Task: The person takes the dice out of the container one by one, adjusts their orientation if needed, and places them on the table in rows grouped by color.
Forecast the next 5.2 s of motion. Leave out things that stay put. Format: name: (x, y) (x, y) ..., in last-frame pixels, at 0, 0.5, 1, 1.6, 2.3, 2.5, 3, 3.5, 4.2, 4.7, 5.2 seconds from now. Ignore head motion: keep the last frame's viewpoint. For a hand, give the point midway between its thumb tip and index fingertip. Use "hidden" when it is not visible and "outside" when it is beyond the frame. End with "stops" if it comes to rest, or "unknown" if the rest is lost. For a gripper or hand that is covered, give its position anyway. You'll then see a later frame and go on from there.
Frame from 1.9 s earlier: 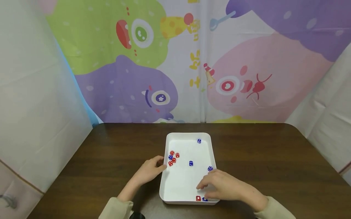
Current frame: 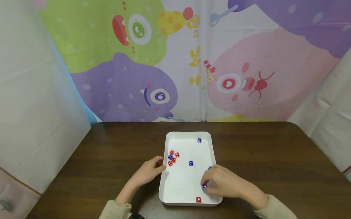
blue die: (204, 187) (212, 167) (218, 155) (222, 150) (231, 147) stops
right hand: (201, 183) (207, 166) (214, 153) (217, 147) (226, 145) stops

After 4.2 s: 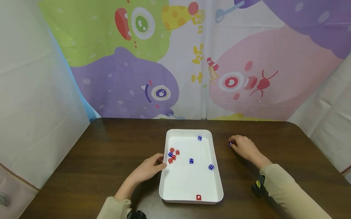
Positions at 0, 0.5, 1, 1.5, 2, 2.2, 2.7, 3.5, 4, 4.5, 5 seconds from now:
blue die: (211, 167) (211, 167) (211, 167) (211, 167) (211, 167) (211, 167) (211, 166) (211, 159) (212, 156) (222, 151) (226, 147)
right hand: (225, 141) (225, 142) (226, 143) (219, 145) (212, 149) (208, 155) (206, 165) (205, 158) (207, 154) (215, 150) (220, 145)

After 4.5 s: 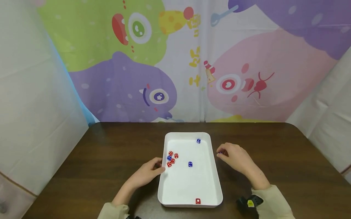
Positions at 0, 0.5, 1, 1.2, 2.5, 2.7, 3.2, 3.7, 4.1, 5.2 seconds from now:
blue die: (220, 153) (225, 149) (228, 146) (229, 148) (230, 148) stops
right hand: (214, 152) (219, 147) (221, 146) (223, 146) (226, 147) (226, 147) (228, 145) (216, 145) (206, 153) (194, 190)

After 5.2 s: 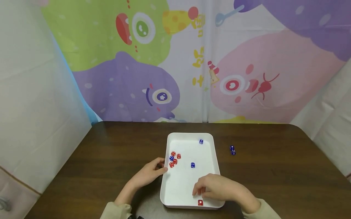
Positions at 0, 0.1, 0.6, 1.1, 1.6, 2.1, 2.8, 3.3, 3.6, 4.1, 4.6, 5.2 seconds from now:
red die: (200, 203) (200, 203) (200, 202) (201, 203) (202, 203) (202, 198) (210, 168) (216, 161) (223, 157) (232, 150) (240, 146) (240, 146)
right hand: (196, 191) (196, 193) (196, 198) (199, 199) (200, 199) (199, 194) (206, 165) (212, 157) (217, 153) (227, 147) (235, 143) (235, 143)

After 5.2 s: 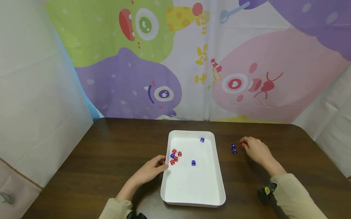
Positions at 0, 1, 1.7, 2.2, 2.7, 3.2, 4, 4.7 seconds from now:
blue die: (194, 163) (194, 163) (194, 163) (194, 163) (194, 163) (194, 163) (200, 169) (203, 165)
right hand: (236, 142) (235, 143) (231, 146) (216, 148) (198, 158) (191, 166) (195, 168) (198, 163)

